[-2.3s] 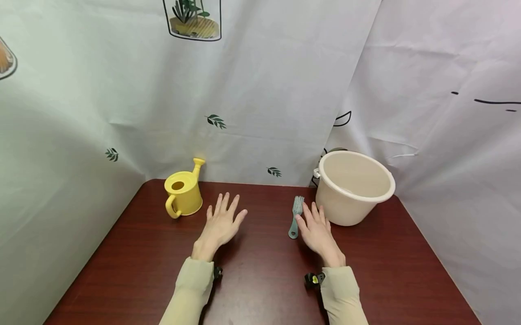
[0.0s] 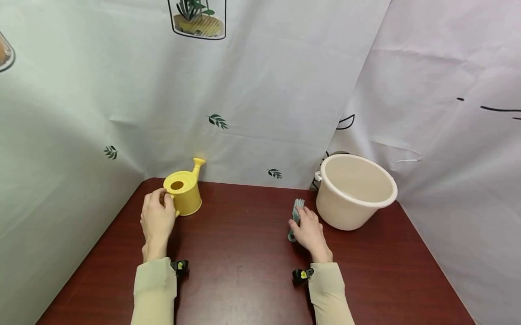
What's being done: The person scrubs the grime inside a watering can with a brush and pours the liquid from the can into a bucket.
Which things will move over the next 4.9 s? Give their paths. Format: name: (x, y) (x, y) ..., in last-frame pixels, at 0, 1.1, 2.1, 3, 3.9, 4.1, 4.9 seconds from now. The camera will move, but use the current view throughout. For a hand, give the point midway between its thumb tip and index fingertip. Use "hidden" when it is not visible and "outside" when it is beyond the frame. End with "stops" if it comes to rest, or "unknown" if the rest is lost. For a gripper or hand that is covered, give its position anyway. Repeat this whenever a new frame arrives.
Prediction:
gray-green scrub brush: (296, 218) (296, 219) (296, 220) (293, 217) (291, 206) (288, 203) (278, 193)
left hand: (159, 193) (164, 203) (167, 203) stops
right hand: (291, 215) (292, 225) (296, 231) (294, 232) (291, 217) (289, 215) (281, 208)

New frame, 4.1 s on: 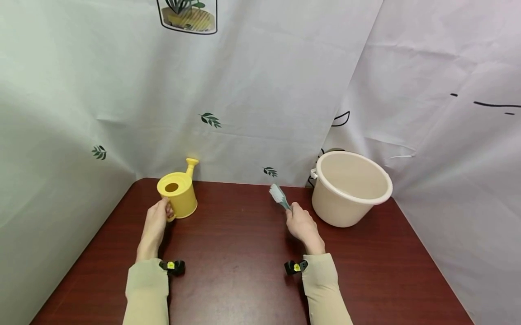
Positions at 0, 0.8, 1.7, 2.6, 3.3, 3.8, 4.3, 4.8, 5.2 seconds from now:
yellow watering can: (178, 195) (182, 195) (196, 195) (209, 194) (209, 194) (209, 194) (210, 193) (213, 194) (217, 194)
gray-green scrub brush: (284, 202) (275, 193) (249, 196) (223, 189) (220, 191) (222, 189) (224, 190) (226, 188) (229, 188)
left hand: (160, 206) (163, 207) (178, 207) (190, 207) (191, 207) (191, 207) (193, 207) (197, 208) (202, 208)
right hand: (285, 215) (278, 208) (255, 210) (233, 196) (223, 193) (226, 191) (224, 193) (226, 187) (230, 185)

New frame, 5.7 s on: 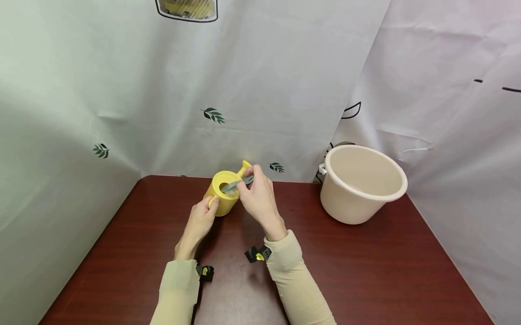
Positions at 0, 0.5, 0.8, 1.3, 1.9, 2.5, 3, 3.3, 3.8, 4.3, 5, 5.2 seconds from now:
right hand: (239, 179) (240, 178) (237, 177) (227, 183) (230, 188) (231, 183) (227, 188) (227, 186) (231, 186) (233, 184) (225, 187) (227, 186)

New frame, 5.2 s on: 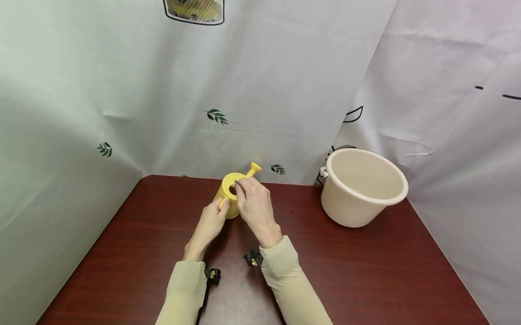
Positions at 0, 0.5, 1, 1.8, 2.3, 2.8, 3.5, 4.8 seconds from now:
left hand: (221, 208) (220, 207) (221, 208) (221, 208) (219, 207) (221, 208) (222, 215) (229, 215)

